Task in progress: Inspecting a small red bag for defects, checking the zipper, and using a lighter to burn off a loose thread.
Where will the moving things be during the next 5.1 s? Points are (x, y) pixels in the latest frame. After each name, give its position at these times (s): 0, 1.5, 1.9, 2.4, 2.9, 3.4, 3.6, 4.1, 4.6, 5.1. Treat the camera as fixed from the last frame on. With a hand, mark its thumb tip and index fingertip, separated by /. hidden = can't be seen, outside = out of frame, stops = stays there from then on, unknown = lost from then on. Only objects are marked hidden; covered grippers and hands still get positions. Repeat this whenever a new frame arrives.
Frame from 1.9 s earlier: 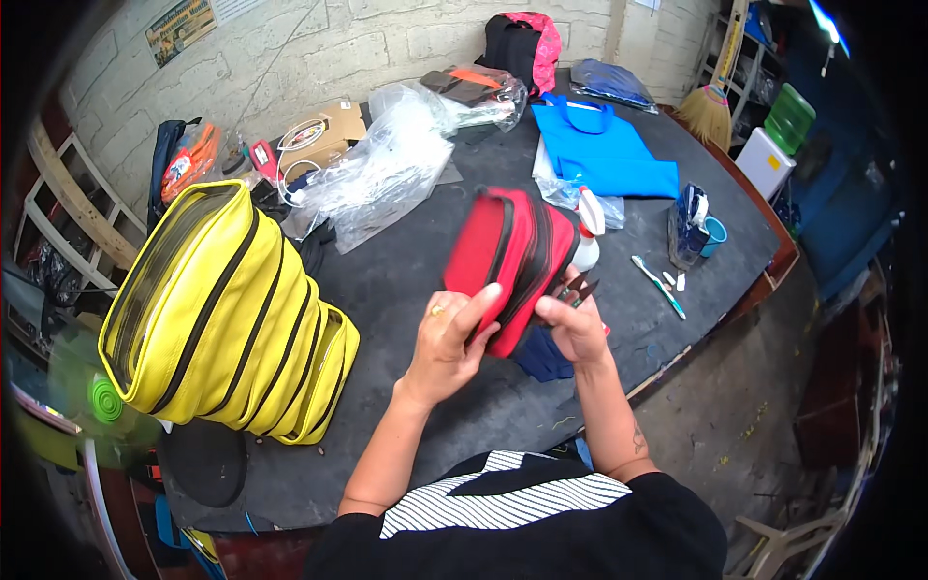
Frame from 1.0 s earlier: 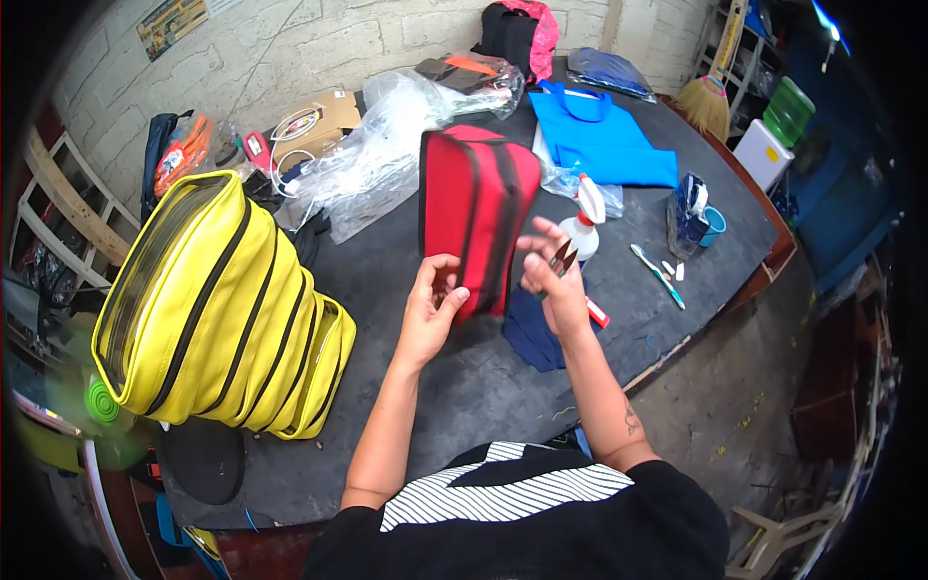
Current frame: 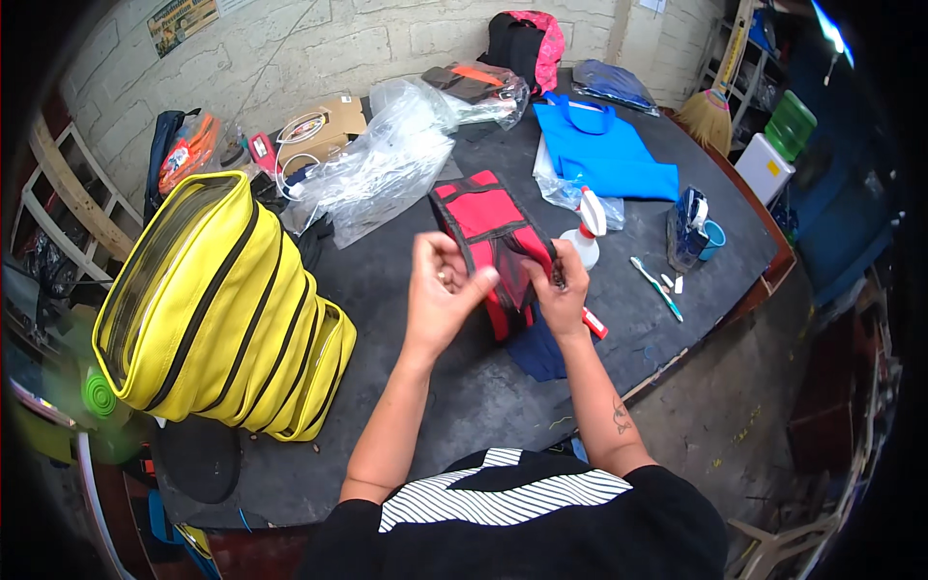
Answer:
red zip bag with clear panel: (496, 246) (502, 311) (443, 272) (458, 266) (507, 338) (497, 342) (505, 366) (504, 362) (512, 374) (524, 337)
small thread snips: (558, 274) (615, 267) (526, 343) (554, 296) hidden hidden hidden (658, 323) stops
left hand: (485, 270)/(469, 243) (407, 273)/(427, 275) (408, 277)/(421, 270) (422, 305)/(410, 294) (392, 321)/(365, 281) (514, 302)/(512, 299) (521, 334)/(526, 332) (528, 323)/(514, 332) (520, 332)/(505, 342) (471, 365)/(466, 372)
right hand: (530, 260)/(544, 250) (589, 268)/(596, 265) (495, 347)/(528, 298) (525, 298)/(528, 288) (649, 352)/(650, 354) (670, 300)/(656, 313) (642, 304)/(647, 296) (551, 329)/(533, 336) (515, 377)/(485, 367) (593, 306)/(528, 287)

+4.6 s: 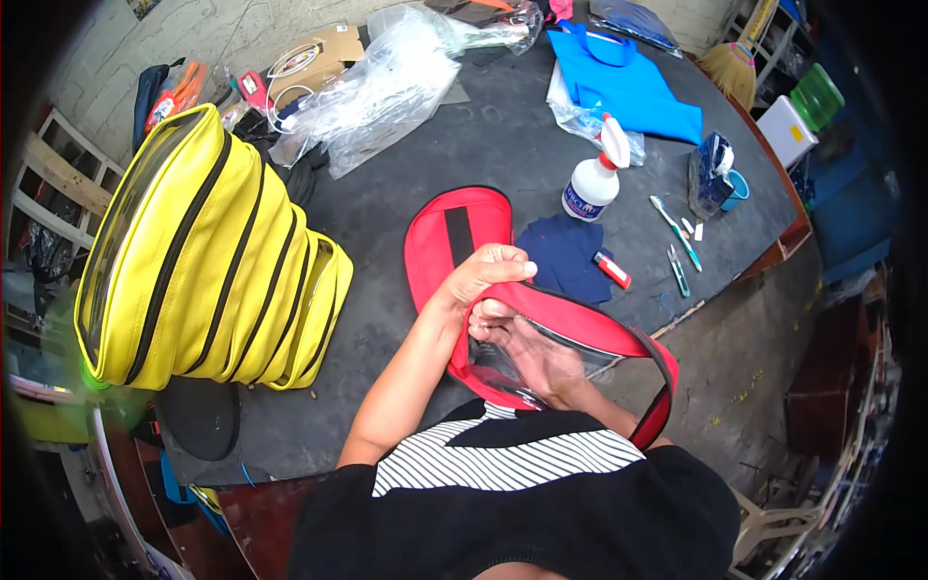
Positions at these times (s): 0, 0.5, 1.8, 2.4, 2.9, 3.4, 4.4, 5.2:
red zip bag with clear panel: (522, 316) (537, 275) (506, 316) (461, 206) (493, 179) (502, 278) (520, 299) (485, 312)
left hand: (532, 270)/(515, 279) (476, 302)/(471, 311) (440, 252)/(457, 268) (443, 272)/(435, 275) (421, 198)/(413, 165) (444, 242)/(405, 205) (475, 234)/(450, 258) (309, 318)/(381, 350)
right hand: (525, 321)/(492, 308) (617, 246)/(544, 219) (518, 314)/(438, 259) (606, 226)/(567, 154) (652, 171)/(592, 82) (540, 205)/(508, 197) (522, 292)/(470, 271) (515, 303)/(522, 280)

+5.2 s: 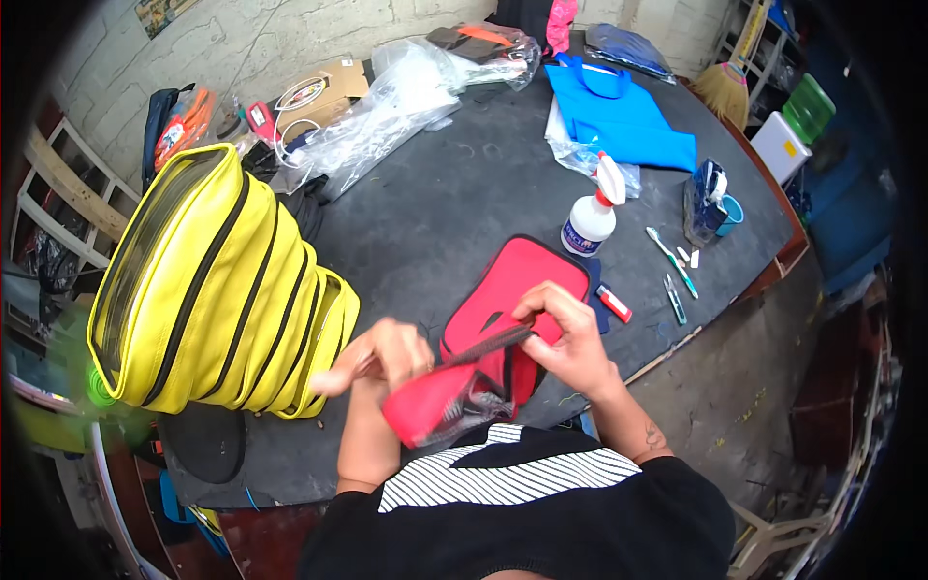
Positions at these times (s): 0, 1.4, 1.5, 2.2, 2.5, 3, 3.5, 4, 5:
red zip bag with clear panel: (490, 345) (438, 241) (440, 240) (493, 257) (522, 309) (530, 326) (503, 314) (449, 324) (477, 332)
left hand: (324, 350)/(391, 381) (352, 232)/(371, 237) (352, 231)/(369, 235) (420, 228)/(402, 212) (449, 261)/(443, 262) (460, 256)/(457, 275) (420, 253)/(451, 254) (388, 288)/(436, 279) (488, 338)/(503, 316)
right hand: (519, 337)/(525, 315) (530, 240)/(508, 248) (530, 237)/(509, 242) (551, 198)/(548, 156) (586, 235)/(553, 211) (550, 298)/(530, 284) (556, 260)/(533, 256) (496, 278)/(512, 261) (528, 217)/(528, 232)

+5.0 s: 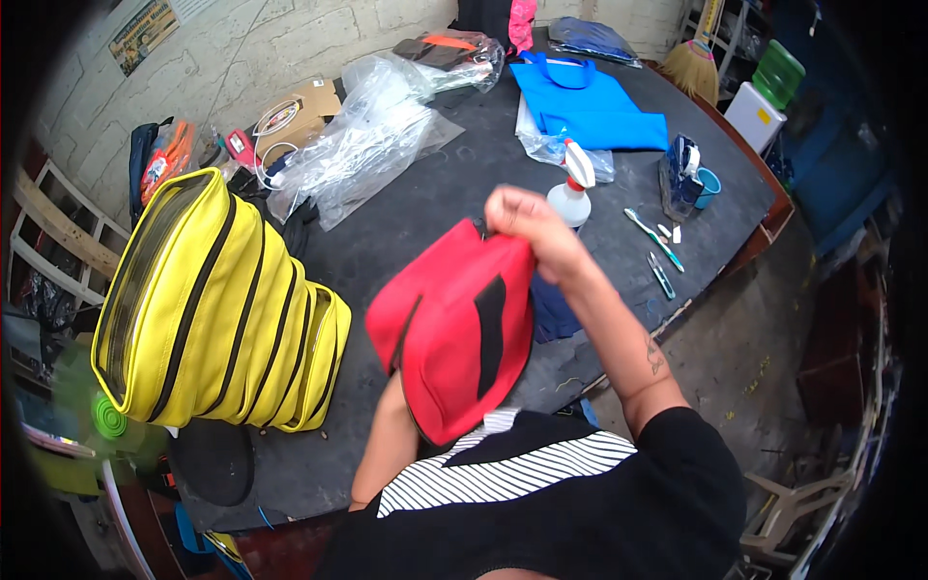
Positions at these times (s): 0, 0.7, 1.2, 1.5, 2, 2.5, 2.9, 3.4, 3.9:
red zip bag with clear panel: (455, 328) (461, 286) (503, 328) (500, 342) (496, 340) (444, 355) (459, 358) (480, 305) (436, 272)
left hand: (468, 332)/(481, 310) (443, 244)/(433, 213) (436, 266)/(428, 254) (433, 258)/(426, 282) (417, 256)/(433, 268) (354, 281)/(386, 316) (456, 335)/(478, 333) (373, 261)/(420, 262) (346, 261)/(358, 267)
right hand: (488, 210)/(491, 226) (437, 423)/(415, 403) (530, 245)/(500, 236) (524, 357)/(498, 343) (534, 307)/(508, 302) (474, 287)/(475, 275) (485, 246)/(484, 266) (534, 172)/(528, 196) (496, 198)/(497, 208)

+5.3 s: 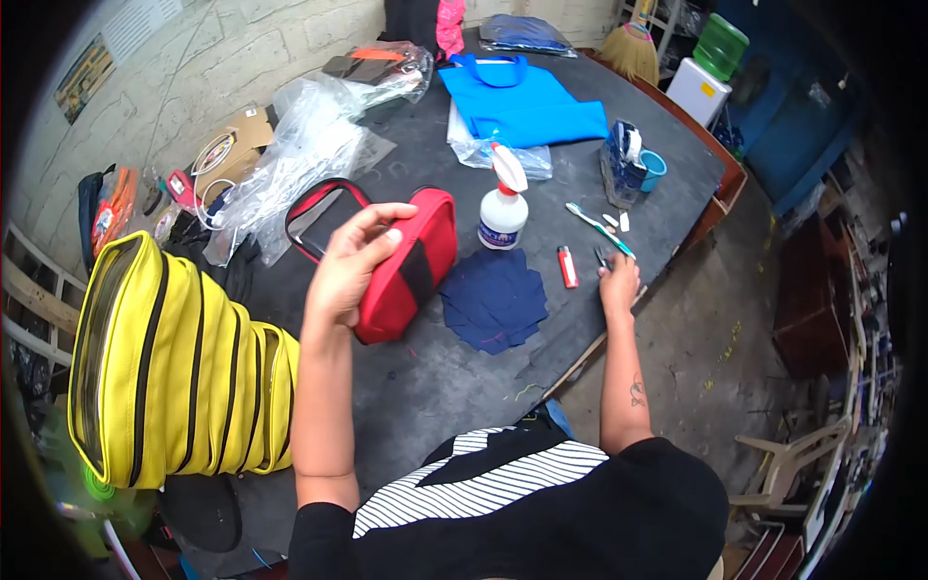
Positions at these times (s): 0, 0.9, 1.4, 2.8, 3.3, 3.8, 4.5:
small thread snips: (603, 262) (446, 254) hidden (467, 221) (425, 251) (423, 253) (450, 230)
left hand: (401, 238)/(409, 214) (423, 241)/(435, 219) (418, 236)/(432, 219) (414, 236)/(431, 220) (404, 231)/(422, 214) (409, 232)/(426, 216) (419, 228)/(436, 217)
right hand: (602, 271)/(611, 260) (466, 257)/(461, 224) (462, 227)/(445, 211) (499, 199)/(457, 202) (444, 251)/(446, 220) (445, 252)/(445, 224) (446, 234)/(444, 212)

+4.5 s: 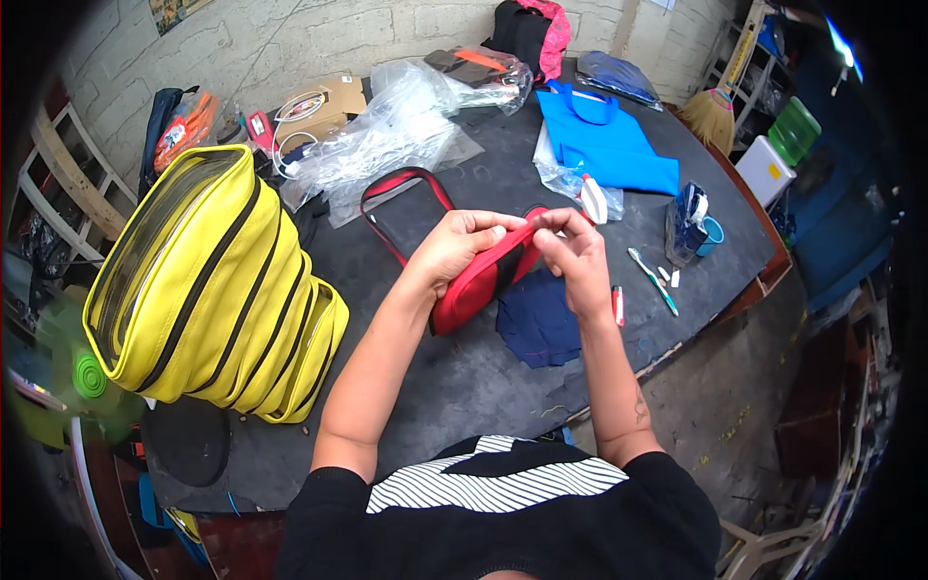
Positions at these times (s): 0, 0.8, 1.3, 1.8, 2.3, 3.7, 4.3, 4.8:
red zip bag with clear panel: (470, 267) (494, 253) (469, 260) (469, 261) (476, 258) (473, 254) (467, 265) (469, 256)
small thread snips: (560, 236) (551, 224) (522, 240) (537, 227) (528, 229) (533, 237) (554, 221) (534, 216)
left hand: (508, 231)/(524, 226) (499, 227)/(499, 227) (489, 201)/(490, 206) (510, 222)/(501, 213) (506, 236)/(510, 183) (503, 236)/(509, 187) (496, 227)/(497, 208) (465, 229)/(468, 222)
right hand: (534, 243)/(535, 223) (518, 224)/(528, 215) (520, 243)/(533, 231) (529, 229)/(542, 219) (536, 236)/(542, 213) (536, 244)/(545, 223) (511, 230)/(522, 202) (493, 228)/(508, 214)

